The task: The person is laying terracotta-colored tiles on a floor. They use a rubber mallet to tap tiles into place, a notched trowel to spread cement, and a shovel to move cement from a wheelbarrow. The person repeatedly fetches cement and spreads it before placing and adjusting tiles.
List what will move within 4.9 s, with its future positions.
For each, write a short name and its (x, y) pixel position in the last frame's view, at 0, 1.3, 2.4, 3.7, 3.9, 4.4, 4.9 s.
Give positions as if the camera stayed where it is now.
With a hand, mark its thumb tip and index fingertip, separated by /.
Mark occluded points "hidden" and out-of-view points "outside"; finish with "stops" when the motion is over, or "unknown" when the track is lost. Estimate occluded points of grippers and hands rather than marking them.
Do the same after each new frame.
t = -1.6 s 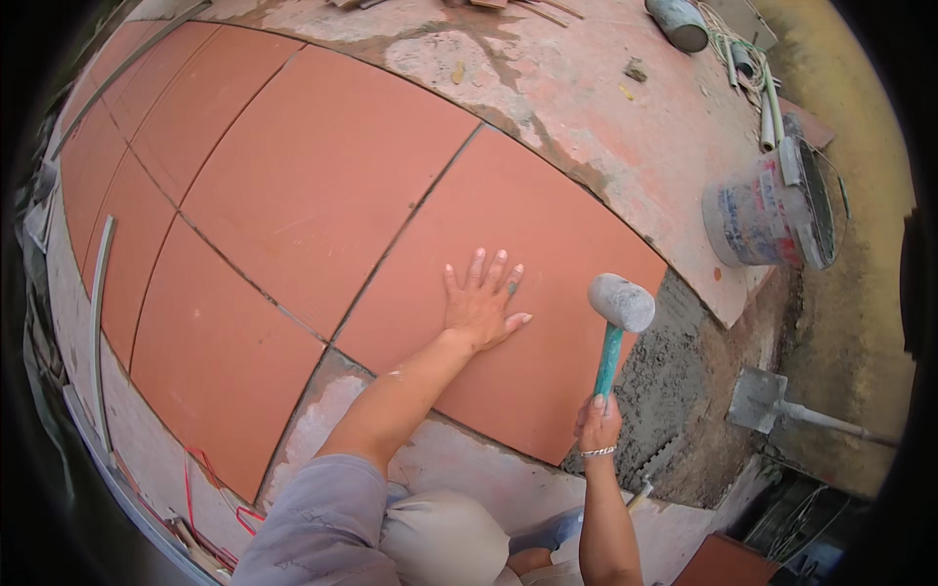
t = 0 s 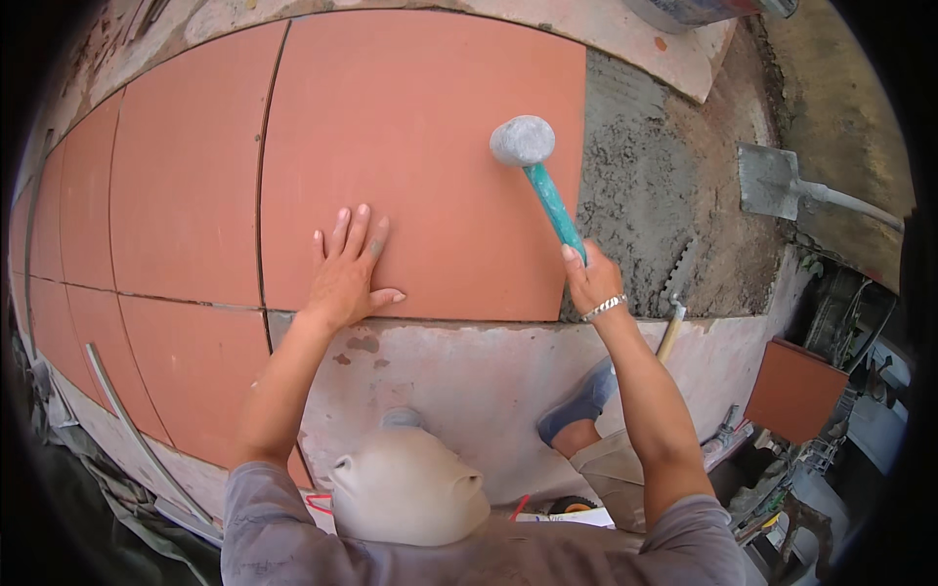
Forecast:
rubber mallet with teal handle: (542, 182) (490, 242) (562, 172) (583, 181) (576, 185) (519, 256) (519, 256)
notched trowel with wooden handle: (677, 305) (677, 305) (677, 305) (677, 305) (677, 305) (677, 305) (688, 280)
left hand: (392, 287)/(381, 222) (404, 344)/(382, 304) (482, 191)/(468, 103) unknown
right hand: (564, 251)/(573, 255) (534, 291)/(546, 292) (569, 238)/(574, 252) (578, 245)/(580, 263) (572, 249)/(577, 264) (612, 285)/(630, 278) (673, 315)/(684, 319)

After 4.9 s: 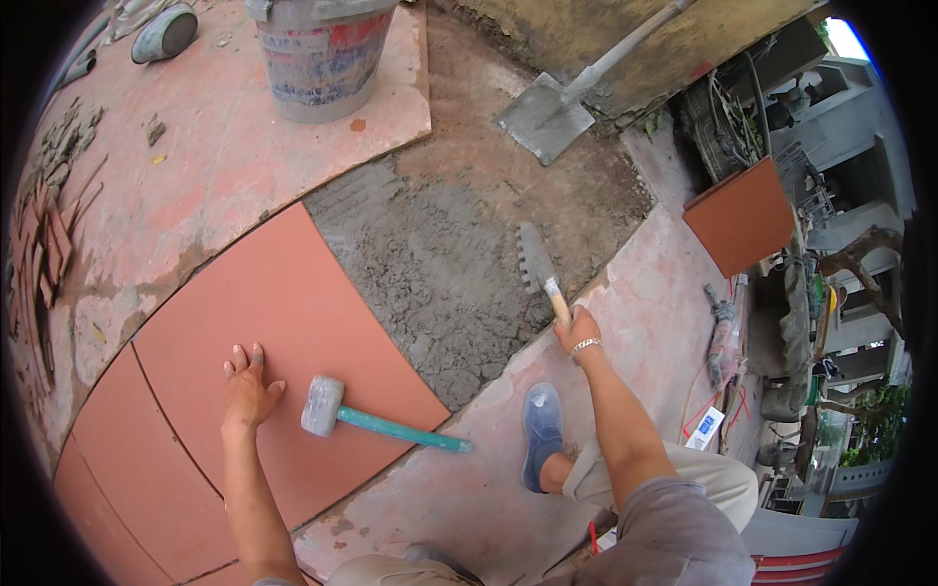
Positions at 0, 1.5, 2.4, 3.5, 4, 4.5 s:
notched trowel with wooden handle: (548, 281) (389, 230) (453, 344) (525, 405) (550, 370) (590, 282)
right hand: (558, 322)/(573, 313) (423, 258)/(435, 248) (489, 372)/(498, 355) (539, 443)/(547, 433) (565, 402)/(578, 398) (577, 318)/(591, 317)

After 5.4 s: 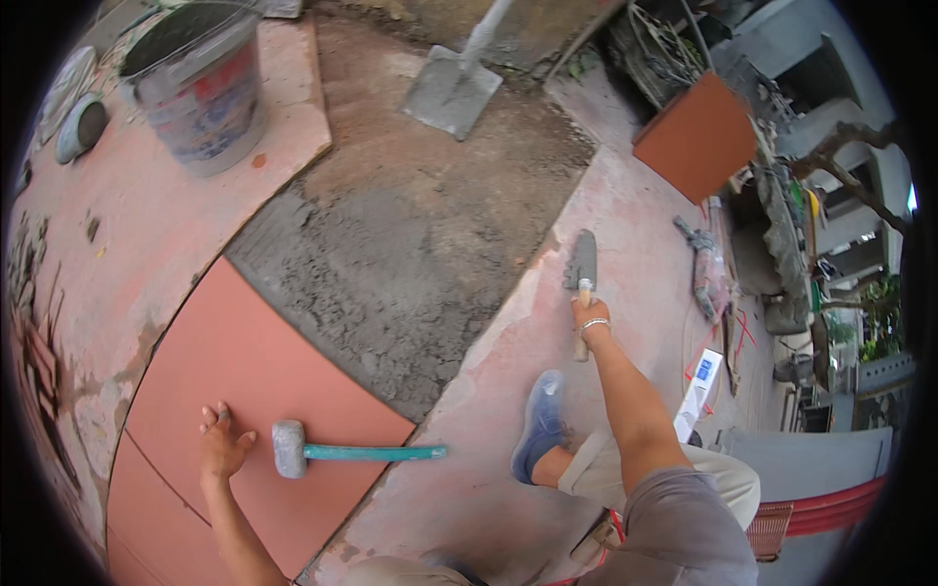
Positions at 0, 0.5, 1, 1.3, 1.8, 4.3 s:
notched trowel with wooden handle: (583, 286) (580, 313) (580, 313) (580, 313) (580, 313) hidden
left hand: (250, 442)/(217, 406) (253, 389)/(243, 369) (630, 353)/(573, 326) (678, 163)/(581, 146) unknown
right hand: (564, 297)/(579, 303) (642, 281)/(645, 273) (691, 520)/(682, 523) (734, 486)/(722, 509) (794, 416)/(780, 431) (834, 410)/(826, 417)

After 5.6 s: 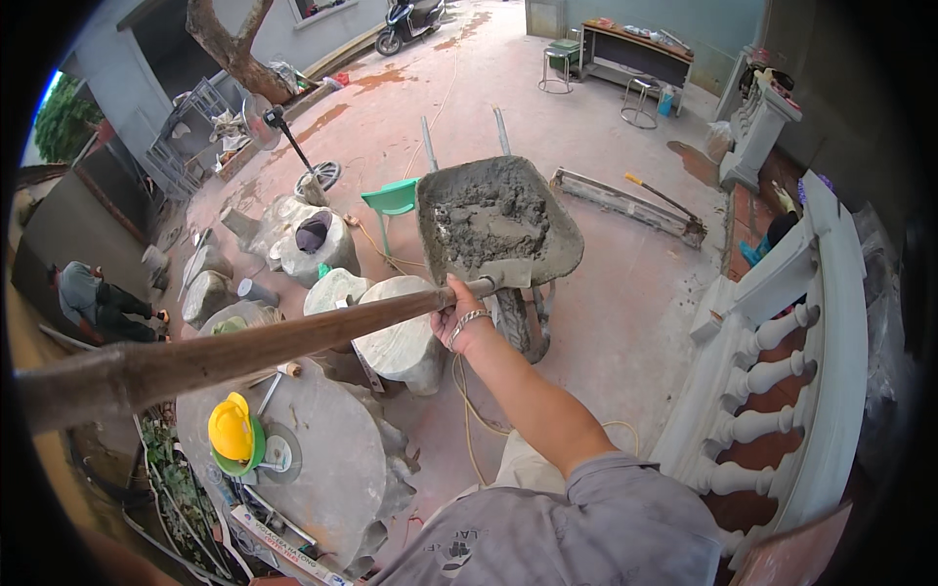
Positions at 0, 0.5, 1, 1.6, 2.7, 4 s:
long-handled shovel: (366, 318) (426, 204) (462, 333) (465, 339) (482, 416) (499, 477)
right hand: (453, 274)/(444, 294) (484, 235)/(476, 246) (476, 293)/(477, 303) (477, 300)/(477, 308) (490, 299)/(493, 304) (486, 327)/(495, 329)

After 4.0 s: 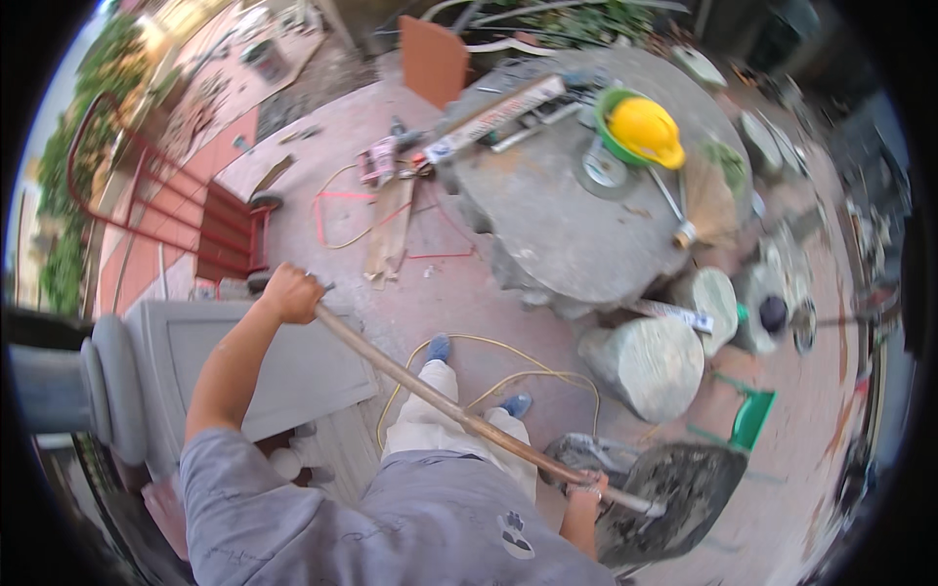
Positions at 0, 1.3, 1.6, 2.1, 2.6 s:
long-handled shovel: (476, 425) (295, 167) (279, 130) (258, 128) (255, 115)
left hand: (310, 306)/(305, 302) (181, 221)/(178, 219) (161, 243)/(159, 243) (153, 270)/(150, 273) (203, 180)/(199, 192)
right hand: (605, 470)/(597, 475) (449, 120)/(445, 128) (375, 81)/(370, 89) (291, 102)/(291, 103) (265, 113)/(266, 114)

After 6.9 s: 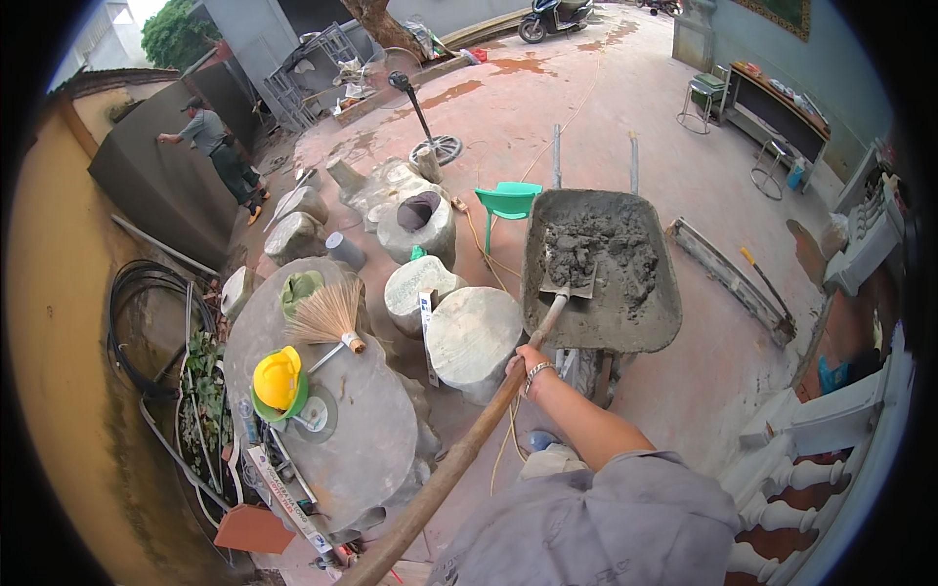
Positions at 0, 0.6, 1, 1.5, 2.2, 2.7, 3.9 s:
long-handled shovel: (491, 415) (506, 356) (503, 386) (533, 449) (502, 504) (396, 582) outside
left hand: outside (365, 585)/(365, 552) outside/(376, 570) outside outside outside outside
right hand: (518, 349)/(517, 354) (527, 310)/(530, 314) (522, 339)/(521, 341) (540, 367)/(544, 374) (525, 381)/(531, 388) (412, 464)/(418, 472) outside

